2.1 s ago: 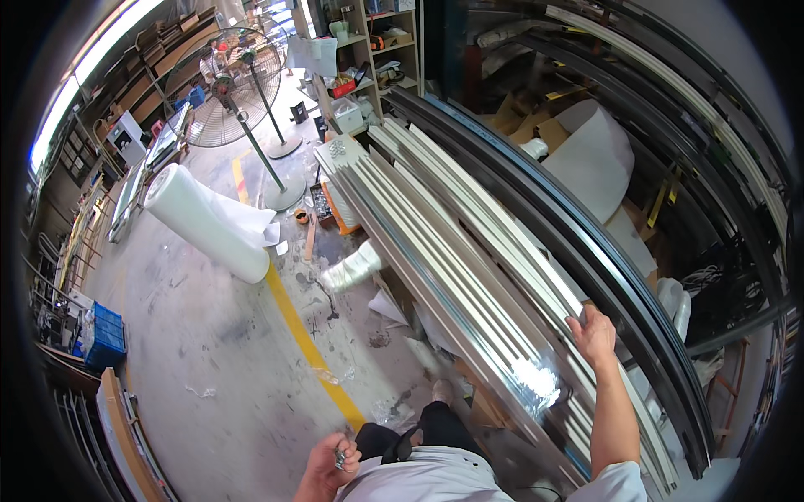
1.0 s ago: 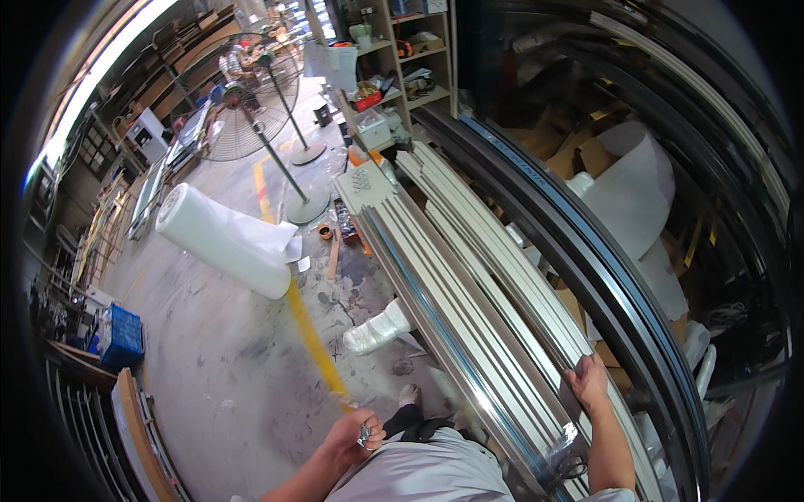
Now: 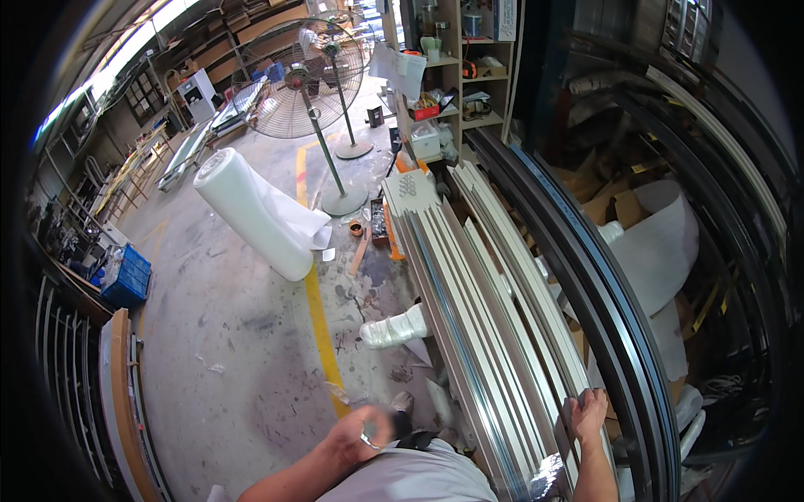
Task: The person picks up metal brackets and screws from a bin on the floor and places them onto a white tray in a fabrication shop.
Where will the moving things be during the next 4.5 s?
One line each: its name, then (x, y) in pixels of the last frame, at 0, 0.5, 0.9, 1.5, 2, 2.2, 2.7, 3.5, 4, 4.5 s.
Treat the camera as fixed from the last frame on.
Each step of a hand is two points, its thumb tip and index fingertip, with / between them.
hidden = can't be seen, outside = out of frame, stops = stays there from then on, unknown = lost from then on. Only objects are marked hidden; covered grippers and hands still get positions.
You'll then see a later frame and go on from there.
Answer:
handful of small metal brackets: (369, 433) (379, 422) (339, 354) (300, 267) (325, 206) (347, 188) (361, 175) (364, 169) (366, 169) (373, 172)
left hand: (377, 412)/(372, 427) (381, 396)/(391, 417) (331, 333)/(347, 340) (313, 253)/(306, 260) (339, 200)/(329, 204) (361, 185)/(351, 186) (375, 175)/(365, 173) (377, 169)/(368, 167) (381, 169)/(372, 168) (387, 171)/(379, 171)
right hand: (575, 402)/(585, 401) (455, 409)/(470, 384) (309, 349)/(315, 335) (331, 230)/(344, 219) (393, 193)/(414, 189) (400, 198)/(421, 195) (400, 196)/(419, 195) (407, 190)/(424, 185) (410, 200)/(435, 192) (405, 189)/(427, 185)

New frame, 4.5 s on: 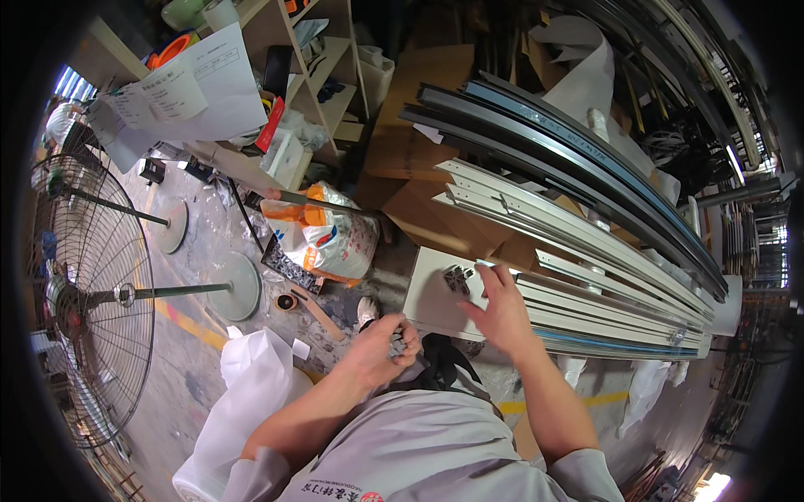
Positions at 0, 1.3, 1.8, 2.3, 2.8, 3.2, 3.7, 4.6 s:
handful of small metal brackets: (397, 343) (428, 324) (420, 324) (418, 321) (421, 341) stops
small L-shaped metal bracket: hidden hidden hidden hidden (436, 323) (435, 326) (450, 310) (450, 306)
left hand: (402, 314)/(406, 333) (437, 307)/(440, 312) (428, 311)/(429, 312) (422, 310)/(423, 312) (434, 329)/(434, 334) (428, 321)/(433, 321) stops
right hand: (464, 310)/(476, 272) (457, 304)/(452, 310) (453, 311)/(449, 319) (458, 310)/(450, 314) (444, 323)/(442, 333) (445, 325)/(444, 335) (463, 309)/(460, 318) (461, 307)/(457, 316)

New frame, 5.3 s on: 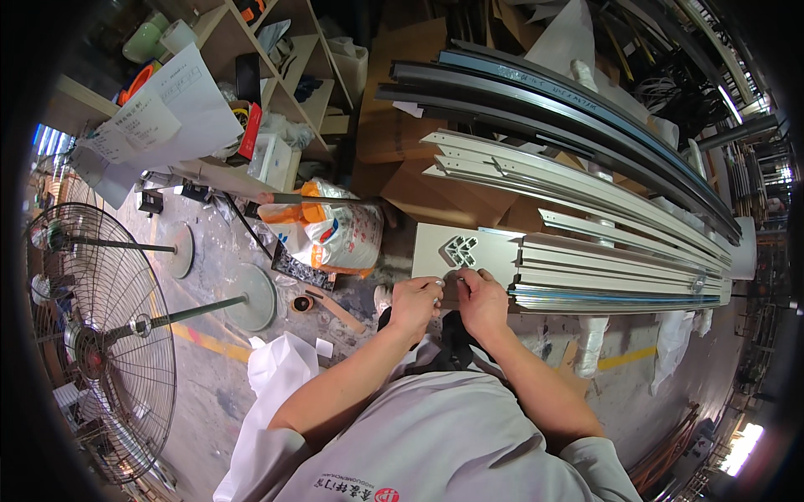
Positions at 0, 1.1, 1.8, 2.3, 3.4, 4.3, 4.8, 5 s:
handful of small metal brackets: (437, 296) (436, 305) hidden hidden (322, 115) hidden hidden (310, 113)
left hand: (440, 287)/(445, 284) (438, 283)/(445, 289) (437, 351)/(432, 321) (314, 327)/(279, 292) (298, 397)/(302, 395) unknown
right hand: (463, 283)/(463, 275) (450, 303)/(452, 287) (413, 300)/(382, 295) (307, 304)/(278, 300) (324, 110)/(320, 111) (310, 124)/(302, 117) (304, 118)/(300, 110) (323, 102)/(322, 103)

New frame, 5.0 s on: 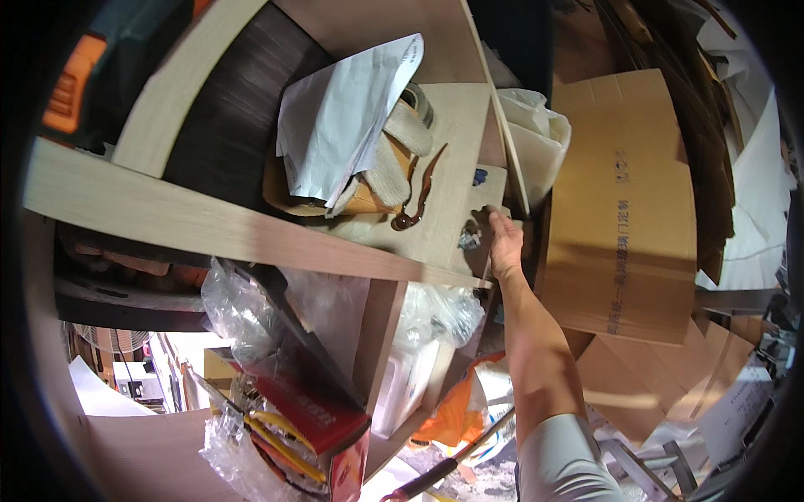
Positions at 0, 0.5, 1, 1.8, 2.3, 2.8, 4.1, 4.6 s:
long-handled mop: (462, 457) (462, 457) (462, 457) (488, 431) (527, 394) (567, 362) hidden hidden
right hand: (491, 216)/(487, 211) (530, 277)/(520, 279) (464, 442)/(459, 432) (452, 454)/(465, 445) (481, 374)/(495, 363) (542, 314)/(581, 293) (464, 409)/(467, 406) (460, 406)/(463, 402)

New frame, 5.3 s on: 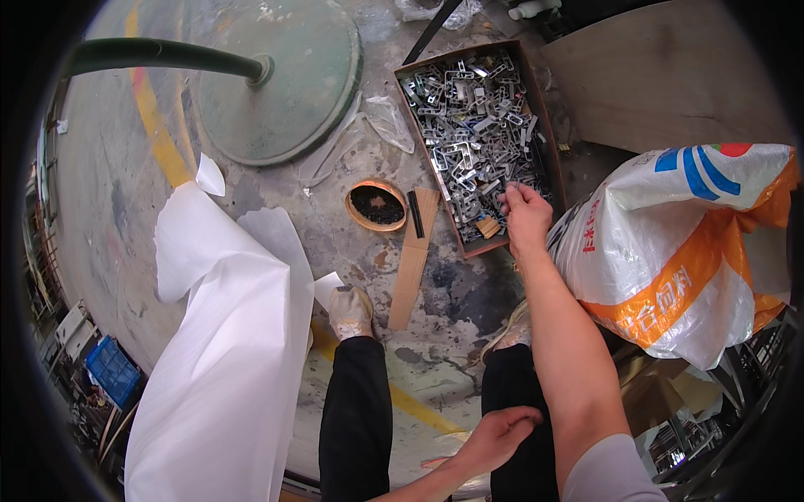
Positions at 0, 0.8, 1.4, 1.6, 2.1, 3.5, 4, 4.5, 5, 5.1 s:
bunch of blue screws: (507, 188) (492, 160) hidden hidden hidden (480, 380) hidden hidden hidden hidden
left hand: (530, 423)/(540, 420) (532, 428)/(543, 422) (535, 428)/(548, 426) (536, 430)/(548, 431) (537, 428)/(550, 427) (458, 424)/(469, 424) outside unknown
right hand: (506, 186)/(503, 186) (493, 162)/(491, 158) (471, 119)/(472, 131) (473, 118)/(473, 129) (476, 118)/(479, 122) (485, 347)/(476, 352) unknown

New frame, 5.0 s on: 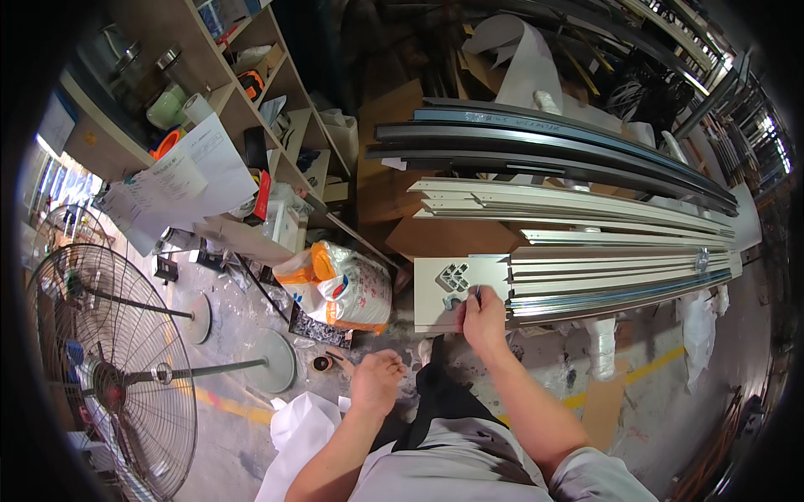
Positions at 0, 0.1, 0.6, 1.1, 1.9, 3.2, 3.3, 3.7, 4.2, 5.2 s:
left hand: (378, 355)/(390, 356) (378, 363)/(390, 365) (385, 380)/(397, 384) (372, 382)/(383, 385) (378, 361)/(388, 365) (371, 379)/(376, 380) (367, 378)/(373, 379) (363, 376)/(370, 376) (364, 378)/(373, 377) (314, 393)/(327, 385)
right hand: (468, 299)/(468, 295) (473, 290)/(483, 285) (470, 300)/(489, 285) (478, 316)/(488, 297) (483, 325)/(490, 293) (324, 369)/(320, 364) (323, 370)/(319, 365) (329, 375)/(329, 375) (337, 376)/(339, 377) (320, 390)/(320, 387)

